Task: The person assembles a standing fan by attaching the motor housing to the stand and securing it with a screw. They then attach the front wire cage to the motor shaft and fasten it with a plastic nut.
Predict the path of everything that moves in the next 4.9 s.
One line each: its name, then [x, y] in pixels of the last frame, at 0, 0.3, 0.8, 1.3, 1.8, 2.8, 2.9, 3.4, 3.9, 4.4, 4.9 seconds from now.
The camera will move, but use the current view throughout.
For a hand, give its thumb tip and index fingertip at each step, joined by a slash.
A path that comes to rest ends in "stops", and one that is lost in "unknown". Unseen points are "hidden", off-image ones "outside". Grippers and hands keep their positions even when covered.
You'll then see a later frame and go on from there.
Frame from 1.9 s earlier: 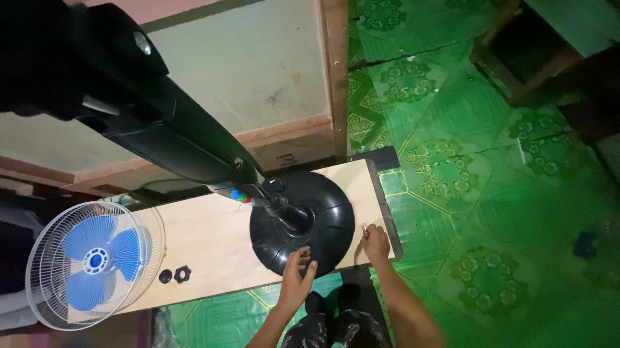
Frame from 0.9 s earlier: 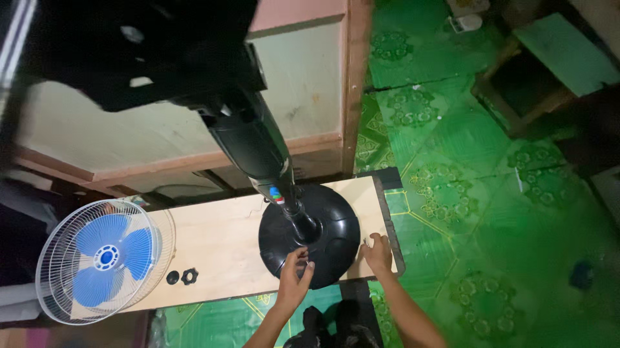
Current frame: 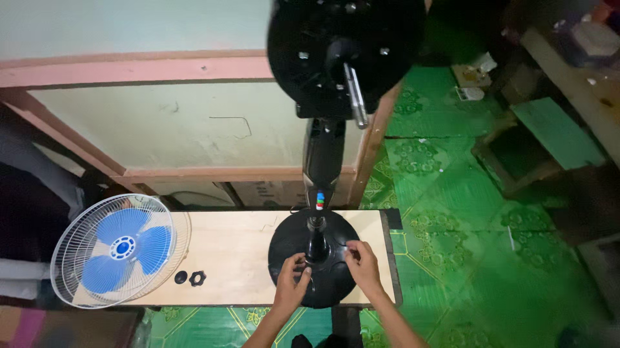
left hand: [308, 269]/[303, 254] [299, 273]/[292, 259] [281, 278]/[272, 266] [253, 295]/[242, 283] [222, 303]/[214, 291] [154, 300]/[150, 294] [151, 299]/[149, 293] [126, 293]/[127, 289] [115, 296]/[117, 291] [115, 286]/[117, 282] [124, 275]/[125, 272]
right hand: [346, 252]/[348, 245] [331, 265]/[331, 258] [306, 267]/[305, 259] [275, 278]/[274, 271] [251, 286]/[249, 280] [210, 274]/[209, 269] [205, 271]/[205, 268] [185, 265]/[187, 262] [176, 258]/[178, 256] [174, 248]/[177, 245] [168, 242]/[175, 236]

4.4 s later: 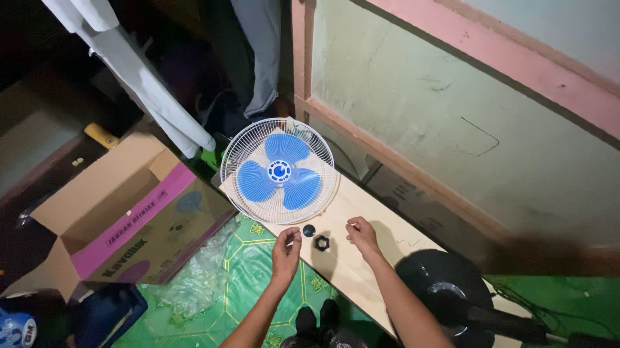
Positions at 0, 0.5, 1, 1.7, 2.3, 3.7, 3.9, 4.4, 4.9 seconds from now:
white wire fan cage with plastic rim: [278, 170] [278, 170] [278, 170] [284, 166] [284, 170] [293, 167] [294, 166] [297, 161] [305, 149]
left hand: [299, 236]/[298, 231] [304, 227]/[303, 222] [299, 229]/[297, 225] [298, 228]/[298, 225] [301, 227]/[301, 224] [285, 223]/[286, 224] [283, 222]/[283, 218] [291, 225]/[288, 215] [295, 220]/[291, 208]
right hand: [347, 226]/[348, 223] [335, 210]/[339, 207] [324, 196]/[331, 195] [323, 194]/[326, 196] [325, 198]/[327, 198] [333, 210]/[335, 199] [336, 212]/[339, 201] [343, 214]/[344, 201] [352, 207]/[353, 194]

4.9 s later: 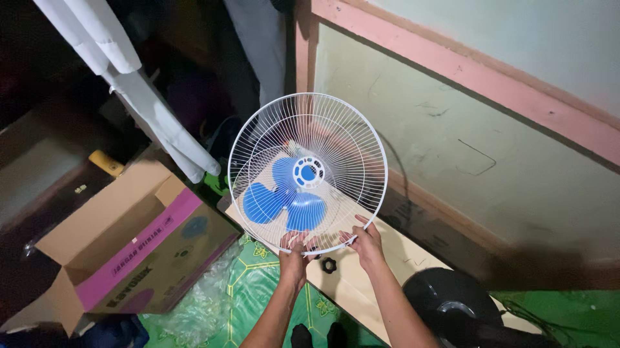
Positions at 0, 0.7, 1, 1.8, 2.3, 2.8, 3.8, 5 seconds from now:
white wire fan cage with plastic rim: [308, 172] [327, 167] [335, 171] [346, 172] [349, 173] [347, 175] [376, 178] [399, 191]
left hand: [300, 243]/[296, 231] [316, 245]/[309, 232] [320, 250]/[314, 236] [324, 252]/[318, 237] [324, 253]/[319, 236] [321, 254]/[317, 238] [335, 258]/[334, 239] [347, 267]/[347, 252]
right hand: [355, 229]/[356, 216] [374, 230]/[375, 231] [378, 238]/[382, 238] [383, 242]/[385, 244] [387, 244]/[388, 246] [402, 238]/[398, 239] [476, 217]/[469, 212] [494, 235]/[497, 232]

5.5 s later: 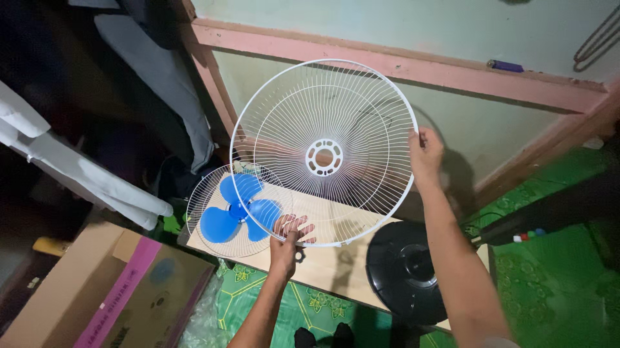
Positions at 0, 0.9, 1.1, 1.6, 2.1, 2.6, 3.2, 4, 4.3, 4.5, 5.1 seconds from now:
white wire fan cage with plastic rim: [325, 156] [330, 162] [330, 162] [340, 167] [349, 173] [351, 178] [351, 179] [353, 184] [352, 184] [352, 184] [357, 183]
left hand: [294, 227]/[292, 216] [298, 232]/[295, 220] [298, 231]/[295, 219] [302, 234]/[301, 223] [305, 238]/[305, 225] [307, 237]/[306, 228] [305, 241]/[304, 228] [305, 242]/[303, 230] [305, 243]/[304, 230] [304, 241]/[303, 230] [309, 241]/[308, 229]
right hand: [411, 132]/[412, 130] [416, 139]/[420, 140] [416, 139]/[421, 141] [419, 112]/[420, 107] [419, 109]/[422, 106] [421, 120]/[427, 118] [416, 122]/[430, 115] [410, 120]/[423, 117] [409, 120]/[426, 117] [409, 124]/[427, 118] [412, 120]/[429, 112]

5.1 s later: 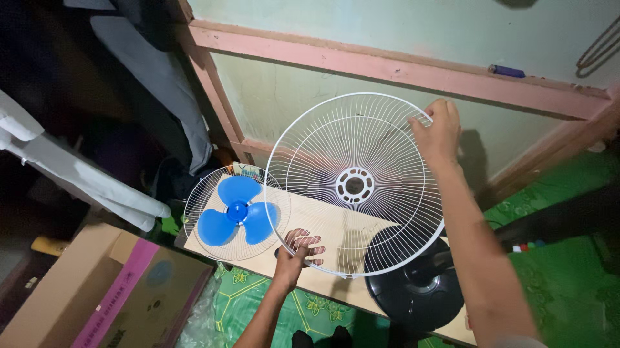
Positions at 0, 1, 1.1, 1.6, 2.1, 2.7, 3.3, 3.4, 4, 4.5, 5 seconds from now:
white wire fan cage with plastic rim: [355, 185] [364, 196] [364, 197] [364, 200] [350, 186] [340, 208] [335, 207] [333, 206] [329, 198] [329, 196] [320, 200]
left hand: [306, 243]/[305, 231] [306, 248]/[307, 236] [305, 248]/[306, 236] [300, 248]/[300, 234] [283, 223]/[278, 207] [294, 169]/[286, 150] [293, 167]/[292, 162] [295, 168]/[293, 161] [290, 168]/[289, 161] [291, 168]/[290, 164] [297, 166]/[293, 162]
right hand: [410, 121]/[427, 113] [349, 117]/[360, 111] [347, 118]/[358, 111] [354, 118]/[365, 112] [368, 110]/[376, 106] [347, 139]/[348, 139] [329, 163]/[333, 151] [326, 160]/[326, 153] [326, 167]/[326, 160] [328, 166]/[329, 160] [336, 161]/[335, 153]

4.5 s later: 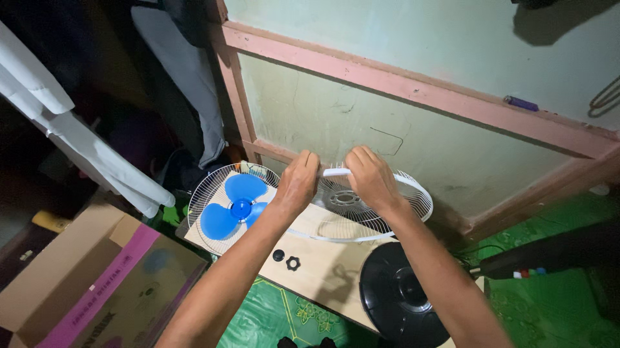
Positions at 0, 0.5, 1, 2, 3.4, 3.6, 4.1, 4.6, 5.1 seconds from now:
white wire fan cage with plastic rim: [347, 200] [339, 203] [349, 214] [335, 212] [335, 212] [336, 213] [334, 211] [335, 202] [334, 198]
left hand: [313, 171]/[314, 166] [321, 168]/[318, 164] [318, 169]/[314, 162] [270, 169]/[266, 160] [256, 182]/[255, 174] [256, 181]/[254, 174] [255, 179]/[251, 176] [253, 194]/[252, 190] [253, 197]/[249, 193]
right hand: [350, 172]/[352, 166] [358, 168]/[358, 160] [343, 168]/[344, 162] [368, 150]/[370, 150] [382, 143]/[386, 143] [381, 144]/[385, 144] [378, 143]/[381, 142] [381, 137]/[385, 137] [380, 137]/[383, 138]

